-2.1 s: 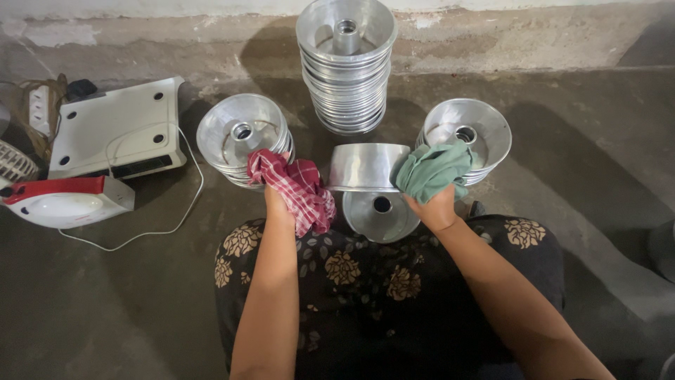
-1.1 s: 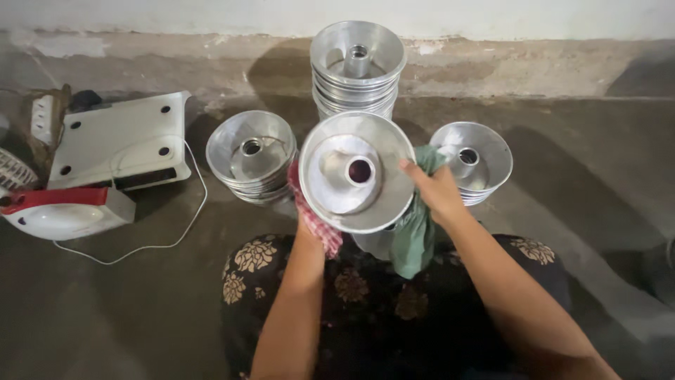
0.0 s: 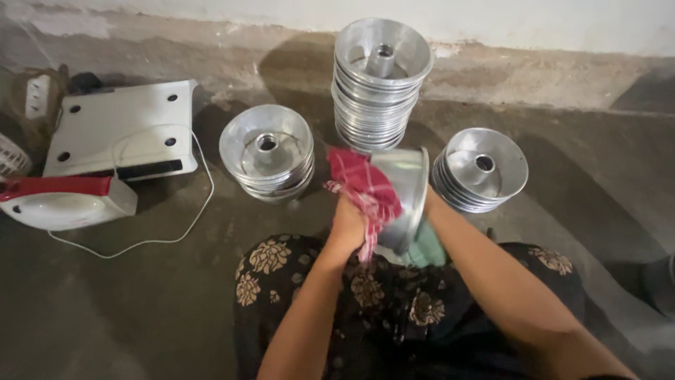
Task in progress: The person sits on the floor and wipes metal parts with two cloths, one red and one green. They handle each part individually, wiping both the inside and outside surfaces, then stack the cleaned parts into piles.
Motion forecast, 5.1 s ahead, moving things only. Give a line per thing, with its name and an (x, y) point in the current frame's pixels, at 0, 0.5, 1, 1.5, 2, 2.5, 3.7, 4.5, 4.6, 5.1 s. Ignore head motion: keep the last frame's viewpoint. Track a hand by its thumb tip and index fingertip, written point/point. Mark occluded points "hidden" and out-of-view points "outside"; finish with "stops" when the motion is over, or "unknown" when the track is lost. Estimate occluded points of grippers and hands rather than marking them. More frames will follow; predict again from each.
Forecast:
red checkered cloth: (365, 192) (353, 188) (352, 188) (336, 186) (313, 189) (298, 196) (295, 187) (310, 179) (314, 183) (313, 178)
green cloth: (424, 247) (406, 254) (391, 258) (426, 218) (385, 232) (354, 225) (337, 228) (347, 251) (336, 250) (346, 246)
aluminum tube cake pan: (399, 198) (383, 193) (383, 195) (385, 183) (365, 171) (367, 199) (364, 198) (379, 177) (383, 183) (384, 180)
left hand: (382, 207)/(378, 192) (369, 198)/(365, 188) (365, 196)/(367, 188) (348, 186)/(349, 178) (319, 188)/(332, 188) (327, 184)/(328, 171) (323, 173)/(324, 158) (344, 188)/(345, 175) (345, 186)/(346, 173) (346, 193)/(347, 182)
right hand: (367, 191)/(368, 164) (366, 204)/(364, 176) (370, 205)/(367, 177) (376, 179)/(370, 165) (388, 207)/(383, 184) (350, 266)/(354, 238) (338, 260)/(338, 226) (327, 218)/(352, 184) (324, 222)/(346, 188) (330, 218)/(351, 188)

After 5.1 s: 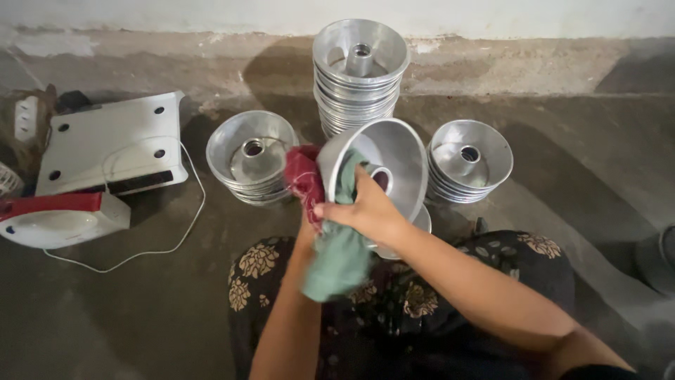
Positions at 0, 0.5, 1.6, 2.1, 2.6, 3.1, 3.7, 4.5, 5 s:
red checkered cloth: (304, 179) (294, 198) (302, 198) (299, 195) (301, 194) (304, 193) (301, 191) (294, 194) (299, 190)
green cloth: (340, 245) (364, 248) (369, 251) (350, 231) (359, 260) (358, 254) (349, 254) (362, 267) (348, 260)
aluminum tube cake pan: (373, 177) (355, 175) (359, 181) (360, 190) (363, 194) (367, 185) (367, 184) (357, 195) (356, 181)
left hand: (337, 193)/(338, 182) (328, 186)/(328, 174) (332, 192)/(332, 180) (325, 186)/(325, 174) (329, 185)/(329, 172) (337, 184)/(337, 170) (335, 184)/(334, 171) (324, 192)/(323, 180) (329, 192)/(327, 181)
right hand: (322, 217)/(341, 187) (331, 241)/(331, 211) (346, 243)/(342, 213) (347, 255)/(341, 222) (340, 265)/(347, 221) (331, 252)/(338, 189) (331, 244)/(341, 191) (345, 261)/(338, 217) (330, 242)/(343, 186)

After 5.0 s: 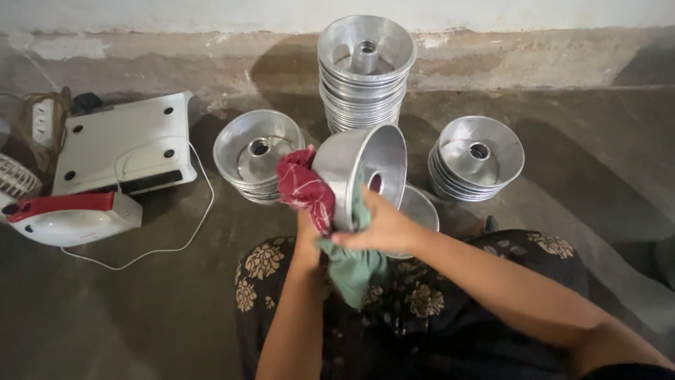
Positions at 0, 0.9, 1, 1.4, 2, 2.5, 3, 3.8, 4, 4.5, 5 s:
red checkered cloth: (306, 188) (280, 212) (258, 210) (243, 217) (257, 198) (265, 191) (364, 137) (383, 175) (422, 168) (536, 171) (538, 177)
green cloth: (354, 259) (375, 199) (366, 194) (312, 177) (336, 172) (334, 186) (329, 198) (346, 207) (320, 178) (309, 190) (314, 183)
aluminum tube cake pan: (362, 179) (309, 155) (297, 154) (260, 125) (257, 142) stops
left hand: (336, 190)/(334, 179) (271, 181)/(280, 166) (249, 186)/(260, 167) (215, 228)/(215, 195) (244, 193)/(236, 170) (289, 173)/(263, 147) (300, 185)/(289, 168) (294, 159)/(285, 145) (286, 163)/(274, 140) (281, 188)/(302, 168) (287, 179)/(308, 162)
right hand: (337, 241)/(350, 184) (362, 155)/(364, 144) (346, 155)/(348, 145) (304, 130)/(313, 129) (342, 160)/(359, 158) (337, 157)/(322, 128) (389, 123)/(366, 111) (403, 180)/(396, 151) (440, 160)/(436, 141) (523, 148)/(533, 135) (511, 166)/(527, 159)

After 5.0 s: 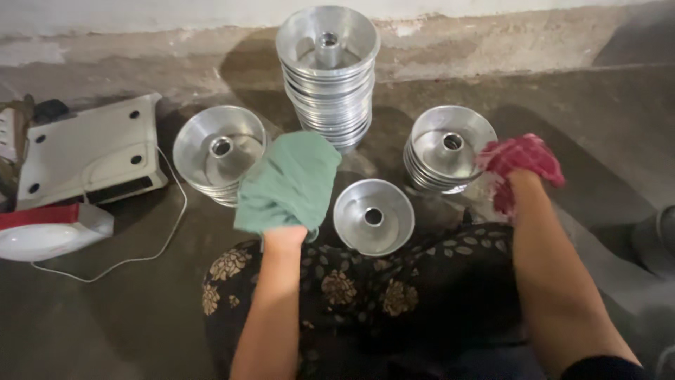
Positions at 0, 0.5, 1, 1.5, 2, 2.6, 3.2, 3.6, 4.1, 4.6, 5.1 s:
red checkered cloth: (519, 164) (497, 168) (474, 164) (466, 171) (466, 168) (474, 150) (406, 164) (406, 167) (425, 146) (396, 178) (468, 167)
green cloth: (288, 184) (283, 199) (257, 190) (349, 146) (353, 144) (348, 147) (348, 169) (352, 169) (357, 165) (296, 191) (278, 203)
aluminum tube cake pan: (452, 141) (452, 141) (424, 147) (419, 143) (420, 143) (412, 127) (418, 138) (419, 143) (430, 110) (346, 135) (339, 153)
left hand: (261, 181)/(282, 161) (254, 184)/(272, 166) (262, 166)/(276, 155) (376, 132)/(373, 130) (377, 142)/(371, 139) (362, 139)/(357, 136) (374, 158)/(368, 155) (380, 157)/(373, 155) (377, 152)/(372, 149) (292, 151)/(309, 141) (294, 158)/(306, 149)
right hand: (492, 154)/(508, 146) (471, 169)/(488, 162) (446, 162)/(465, 152) (431, 171)/(452, 160) (429, 167)/(452, 158) (440, 143)/(462, 126) (382, 173)/(376, 150) (384, 172)/(382, 155) (399, 145)/(400, 125) (372, 179)/(366, 166) (456, 144)/(451, 136)

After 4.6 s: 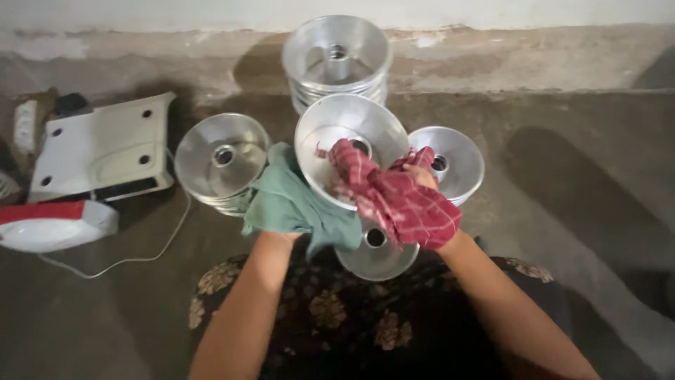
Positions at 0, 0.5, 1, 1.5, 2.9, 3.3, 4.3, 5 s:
red checkered cloth: (401, 198) (482, 191) (457, 196) (443, 199) (426, 215) (445, 193) (416, 218) (365, 225)
green cloth: (295, 205) (276, 214) (291, 205) (265, 195) (294, 222) (272, 230) stops
aluminum tube cake pan: (352, 150) (347, 164) (389, 172) (374, 192) (387, 160) (371, 186) (375, 211) (354, 191)
left hand: (298, 161)/(316, 151) (300, 167)/(315, 158) (296, 171)/(309, 162) (261, 166)/(283, 156) (284, 199)/(292, 196) (312, 177)/(338, 170) (369, 210)/(358, 180) (338, 202)/(339, 189)
right hand: (376, 198)/(371, 184) (470, 166)/(466, 156) (425, 187)/(445, 154) (397, 201)/(414, 172) (425, 186)/(425, 167) (423, 180)/(429, 154) (372, 205)/(374, 197) (376, 177)/(348, 183)

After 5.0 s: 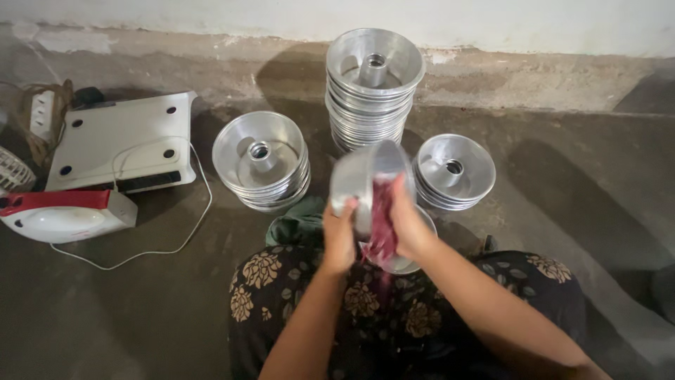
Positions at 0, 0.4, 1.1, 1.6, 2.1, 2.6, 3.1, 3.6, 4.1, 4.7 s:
red checkered cloth: (383, 224) (393, 232) (435, 245) (443, 237) (414, 198) (428, 195) (411, 196) (431, 192) (405, 211) (406, 207)
aluminum tube cake pan: (371, 192) (375, 204) (412, 218) (424, 206) (379, 192) (390, 194) (393, 189) (399, 184) (399, 188) (399, 192)
left hand: (357, 202)/(355, 191) (346, 199)/(353, 189) (409, 208)/(390, 175) (415, 211)/(395, 169) (341, 178)/(352, 169) (346, 183)/(363, 181) (356, 183)/(367, 179) (382, 196)/(381, 186) (383, 200)/(371, 166) (387, 206)/(376, 172)
right hand: (395, 179)/(367, 184) (348, 268)/(349, 239) (419, 210)/(416, 191) (461, 162)/(431, 160) (364, 227)/(368, 211) (350, 240)/(365, 228) (362, 214)/(364, 210) (400, 169)/(391, 173) (407, 186)/(407, 175) (413, 177)/(406, 180)

